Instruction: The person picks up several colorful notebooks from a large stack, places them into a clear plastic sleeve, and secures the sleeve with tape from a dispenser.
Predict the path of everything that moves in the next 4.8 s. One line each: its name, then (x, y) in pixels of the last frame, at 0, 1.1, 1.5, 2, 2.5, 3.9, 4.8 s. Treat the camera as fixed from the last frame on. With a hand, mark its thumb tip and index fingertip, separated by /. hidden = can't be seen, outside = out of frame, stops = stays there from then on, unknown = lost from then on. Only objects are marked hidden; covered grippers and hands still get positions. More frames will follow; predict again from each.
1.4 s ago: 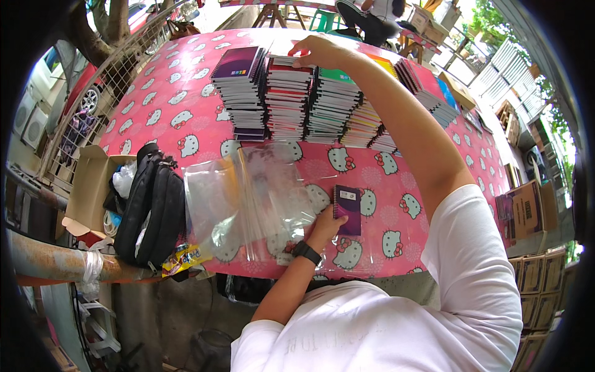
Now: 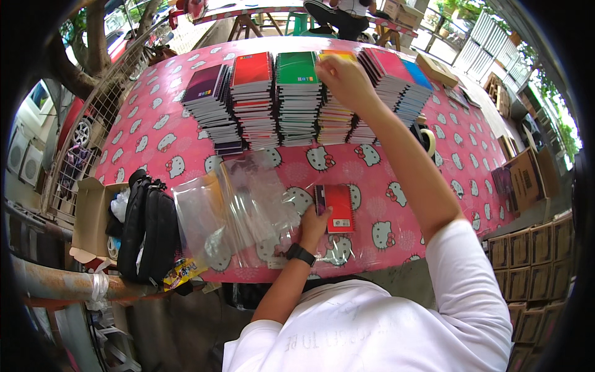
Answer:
red spiral notebook: (338, 207) (333, 194) (340, 195) (339, 196) (339, 195) (336, 193) hidden
green spiral notebook: (297, 68) (341, 221) (344, 222) (344, 222) (343, 222) (333, 243) hidden
yellow spiral notebook: (338, 56) (338, 56) (338, 56) (338, 56) (334, 64) (340, 220) (343, 206)
left hand: (330, 208)/(323, 208) (329, 215)/(327, 209) (331, 216)/(328, 208) (330, 217)/(325, 210) (330, 214)/(327, 209) (337, 215)/(327, 205) (342, 207)/(329, 192)
right hand: (314, 70)/(322, 66) (347, 199)/(342, 195) (327, 170)/(327, 170) (453, 188)/(454, 199) (323, 83)/(329, 67) (350, 225)/(358, 201) (359, 199)/(360, 175)

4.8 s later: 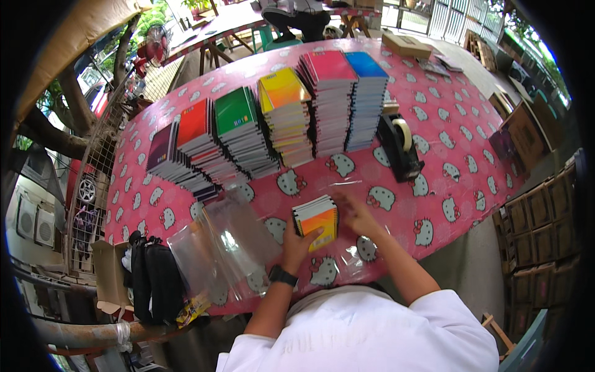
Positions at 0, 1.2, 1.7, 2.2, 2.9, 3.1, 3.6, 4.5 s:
yellow spiral notebook: (319, 229) (334, 252) (335, 251) (336, 249) hidden hidden hidden hidden
pink spiral notebook: (330, 66) (321, 224) (323, 225) (325, 223) hidden hidden hidden hidden
blue spiral notebook: (365, 64) (365, 64) (355, 62) (363, 51) (329, 244) (330, 245) (332, 255) (297, 253)
left hand: (321, 228)/(307, 214) (315, 226)/(308, 222) (317, 226)/(311, 221) (319, 226)/(310, 219) (333, 253)/(310, 219) (333, 251)/(308, 224) (332, 257)/(307, 237) (287, 243)/(294, 234)
right hand: (338, 216)/(335, 191) (367, 108)/(372, 99) (359, 75)/(357, 58) (372, 59)/(372, 53) (345, 248)/(341, 206) (338, 247)/(328, 207) (338, 254)/(322, 221) (366, 208)/(365, 192)

